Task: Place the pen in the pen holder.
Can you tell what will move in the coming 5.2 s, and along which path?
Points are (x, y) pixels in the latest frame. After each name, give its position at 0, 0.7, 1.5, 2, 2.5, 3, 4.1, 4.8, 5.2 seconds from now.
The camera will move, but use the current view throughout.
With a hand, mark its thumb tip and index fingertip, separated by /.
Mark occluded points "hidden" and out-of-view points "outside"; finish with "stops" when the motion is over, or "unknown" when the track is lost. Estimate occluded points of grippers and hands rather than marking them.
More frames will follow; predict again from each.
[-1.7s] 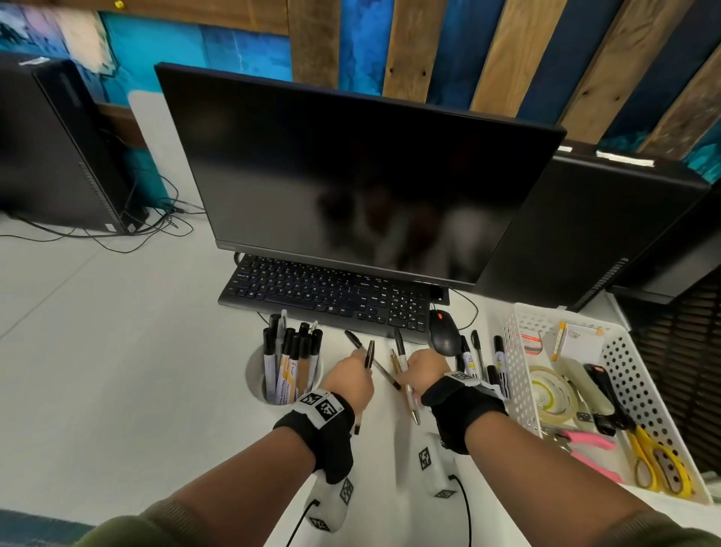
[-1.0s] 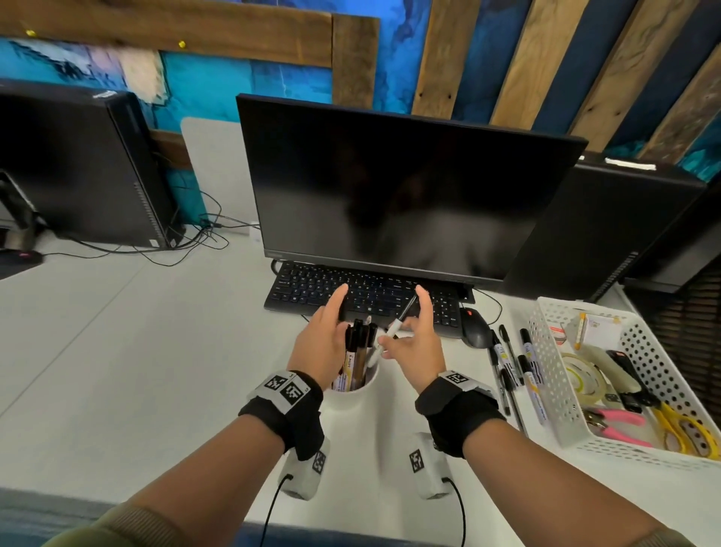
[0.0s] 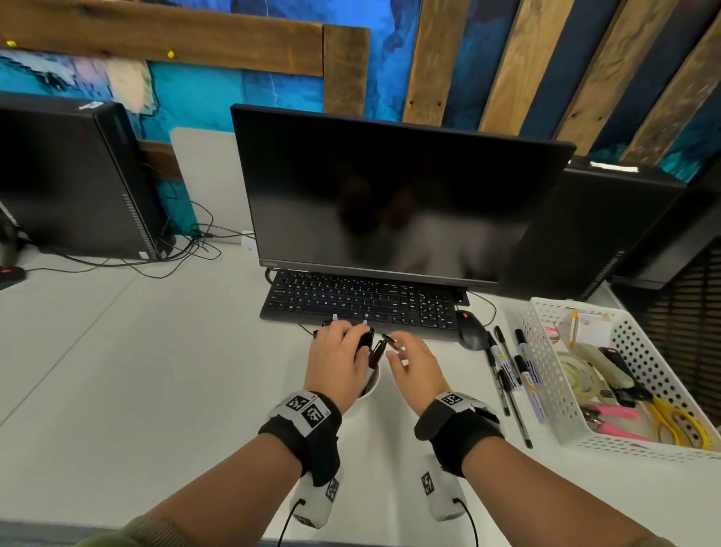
white pen holder cup: (365, 389) (365, 389) (365, 389) (365, 389) (365, 389) (365, 389) (348, 391) (469, 416) (591, 475)
slim gray marker with black cap: (377, 354) (376, 363) (376, 363) (376, 363) (376, 363) (376, 363) (376, 359) (505, 383) (627, 437)
dark ballpoint pen: (417, 358) (417, 358) (406, 341) (423, 348) (342, 319) (327, 338) hidden hidden hidden
yellow pen: (440, 374) (440, 376) (450, 375) (445, 359) (401, 338) (362, 369) (379, 375) (500, 402) (628, 454)
left hand: (365, 348)/(368, 328) (416, 363)/(416, 357) (408, 360)/(395, 340) (425, 356)/(421, 302) (347, 332)/(341, 282) (332, 370)/(336, 333) (364, 419)/(358, 371) (480, 450)/(457, 379) (608, 515)/(560, 427)
right hand: (391, 350)/(389, 334) (447, 380)/(450, 377) (456, 378)/(459, 382) (443, 377)/(446, 369) (395, 343)/(401, 336) (354, 369)/(365, 377) (359, 385)/(360, 356) (492, 390)/(489, 378) (614, 444)/(605, 428)

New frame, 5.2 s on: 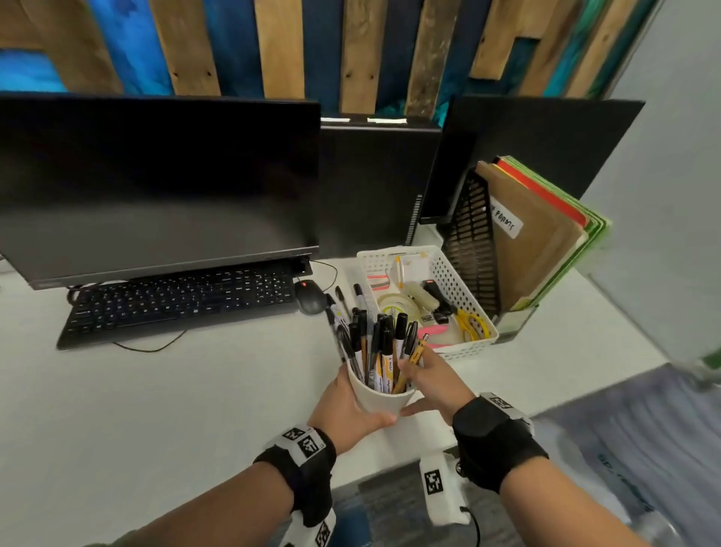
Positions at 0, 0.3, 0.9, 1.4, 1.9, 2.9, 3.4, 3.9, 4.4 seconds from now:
white pen holder cup: (381, 391) (446, 398) (500, 383) (499, 375) (495, 364) stops
slim gray marker with black cap: (408, 350) (467, 358) (512, 348) (510, 338) hidden hidden hidden hidden hidden
yellow pen: (411, 363) (472, 373) (518, 364) (516, 352) stops
black ballpoint pen: (336, 333) (336, 333) (336, 333) (336, 333) (336, 333) (336, 333) (332, 324) (369, 343) (464, 316)
black ballpoint pen: (349, 349) (349, 349) (349, 349) (349, 349) (349, 349) (349, 350) (362, 369) (400, 365) (502, 339)
left hand: (399, 418)/(368, 360) (464, 426)/(424, 365) (503, 403)/(469, 352) (501, 393)/(467, 343) (426, 362)/(423, 357) (320, 323)/(321, 323) (330, 334)/(320, 335) (371, 339)/(372, 332) (466, 314)/(463, 309)
right hand: (398, 359)/(396, 348) (460, 367)/(455, 360) (507, 353)/(502, 344) (504, 349)/(504, 337) (504, 309)/(512, 288) (351, 356)/(349, 351) (376, 367)/(370, 363) (404, 376)/(408, 367) (502, 340)/(512, 334)

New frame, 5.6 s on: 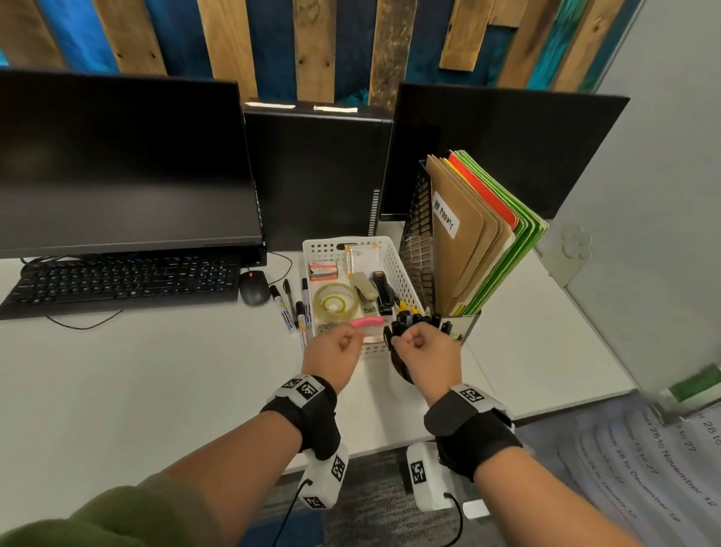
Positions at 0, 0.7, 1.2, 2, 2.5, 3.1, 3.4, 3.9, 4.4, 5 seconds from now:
white marker with black cap: (283, 308) (283, 308) (282, 311) (267, 318) (319, 309) (407, 339) (413, 349) (415, 357) hidden hidden
white marker with black cap: (303, 324) (303, 324) (299, 327) (292, 334) (341, 331) (449, 354) (439, 351) stops
left hand: (359, 329)/(361, 339) (260, 322)/(266, 324) (273, 305)/(284, 299) (266, 324)/(268, 325) (324, 302)/(320, 303) (412, 333)/(402, 319) (419, 350)/(408, 352) (418, 347)/(404, 336) (313, 314)/(315, 323) (257, 313)/(262, 310)
right hand: (397, 337)/(402, 345) (281, 342)/(291, 330) unknown

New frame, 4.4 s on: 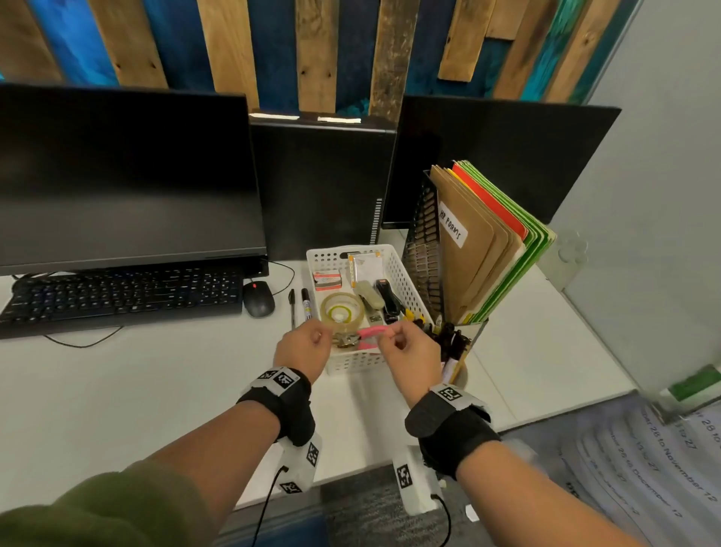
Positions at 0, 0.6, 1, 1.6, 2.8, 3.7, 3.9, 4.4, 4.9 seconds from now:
black ballpoint pen: (292, 308) (292, 308) (292, 308) (275, 331) (349, 309) (420, 349) (419, 346) hidden hidden
white marker with blue label: (306, 305) (306, 305) (306, 305) (307, 324) (393, 312) (431, 356) (432, 359) hidden hidden
left hand: (325, 327)/(327, 335) (264, 325)/(268, 322) (277, 320)/(286, 313) (277, 334)/(272, 324) (350, 315)/(349, 308) (423, 354)/(415, 347) (420, 341)/(414, 316) (416, 345)/(411, 314) (367, 294)/(367, 297)
right hand: (382, 333)/(382, 342) (297, 338)/(300, 327) (297, 338)/(305, 325) (267, 372)/(287, 358) (377, 338)/(379, 340) (435, 365)/(437, 365) (438, 352)/(443, 351) (443, 356)/(439, 330) (420, 316)/(411, 311)

